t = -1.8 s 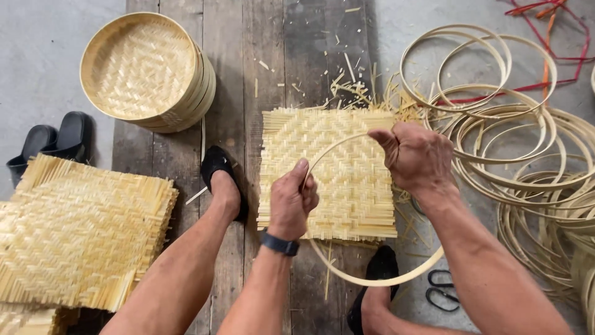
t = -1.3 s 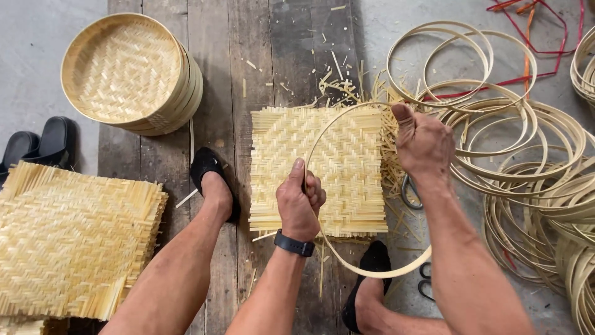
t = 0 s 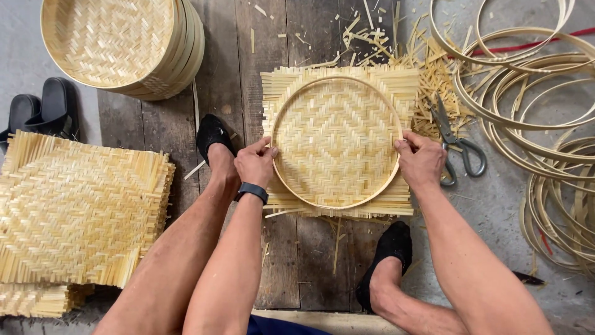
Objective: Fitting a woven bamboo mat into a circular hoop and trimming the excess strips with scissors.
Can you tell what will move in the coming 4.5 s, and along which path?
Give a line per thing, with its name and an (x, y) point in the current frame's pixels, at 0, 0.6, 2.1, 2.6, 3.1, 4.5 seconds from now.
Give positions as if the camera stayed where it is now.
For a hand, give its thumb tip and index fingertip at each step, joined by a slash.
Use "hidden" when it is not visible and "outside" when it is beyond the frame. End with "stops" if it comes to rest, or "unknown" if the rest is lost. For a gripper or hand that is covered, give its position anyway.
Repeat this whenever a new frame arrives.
single bamboo hoop: (337, 142) (341, 137) (345, 140) (337, 150) (340, 138) (329, 156)
woven bamboo mat: (338, 142) (338, 142) (347, 128) (339, 142) (341, 125) (331, 149)
left hand: (274, 147)/(267, 136) (277, 149)/(272, 144) (340, 73)/(330, 87) (338, 74)/(332, 87) (292, 71)/(283, 75) (265, 133)/(276, 147)
right hand: (398, 142)/(403, 132) (402, 140)/(408, 136) (353, 76)/(354, 80) (388, 102)/(385, 126) (305, 75)/(316, 81) (378, 144)/(386, 148)

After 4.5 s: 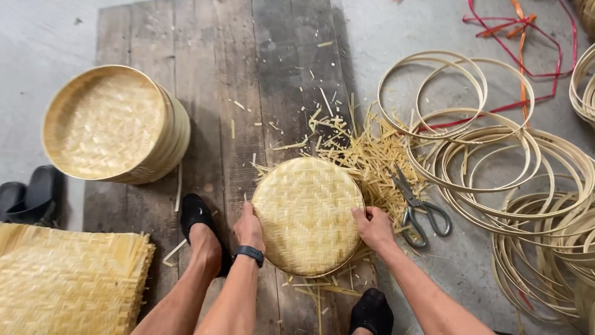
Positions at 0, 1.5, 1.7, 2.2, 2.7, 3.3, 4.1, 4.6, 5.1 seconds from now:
single bamboo hoop: (308, 220) (319, 222) (319, 217) (320, 221) (315, 223) (315, 218) (324, 220) (319, 212) (318, 214)
woven bamboo mat: (308, 216) (318, 222) (319, 218) (320, 222) (315, 223) (315, 220) (323, 222) (319, 214) (317, 216)
gray-handled scissors: (416, 207) (416, 207) (416, 207) (412, 203) (416, 235) (404, 234) (403, 208) (391, 198) (385, 195)
bunch of bamboo hoops: (458, 110) (485, 125) (533, 126) (510, 120) stops
left hand: (246, 201)/(257, 212) (317, 232)/(285, 206) (310, 228)/(278, 209) (361, 211)/(313, 189) (353, 219)/(315, 189) (351, 233)/(335, 192) (348, 246)/(346, 198) (350, 244)/(348, 200) (355, 228)/(327, 193)
right hand: (353, 208)/(362, 210) (451, 180)/(458, 165) (492, 180)/(514, 164) (420, 229)/(442, 213) (409, 245)/(409, 233) (399, 244)/(419, 244) (410, 211)/(414, 206) (401, 208)/(410, 205) (394, 212)/(402, 201)

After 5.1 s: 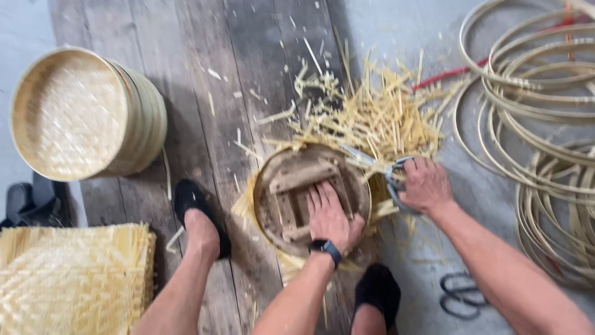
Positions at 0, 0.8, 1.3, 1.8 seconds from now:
single bamboo hoop: (312, 203) (314, 206) (316, 219) (319, 221)
woven bamboo mat: (312, 205) (314, 208) (316, 221) (319, 223)
round wooden mold: (311, 202) (315, 207) (316, 221) (319, 221)
gray-handled scissors: (387, 171) (378, 165) (373, 168) (384, 174)
left hand: (355, 212)/(320, 178) (311, 166)/(305, 168) (292, 154)/(286, 155) (316, 181)/(273, 180)
right hand: (400, 186)/(408, 173) (392, 158)/(395, 155) (382, 183)/(393, 159) (395, 176)/(398, 176)

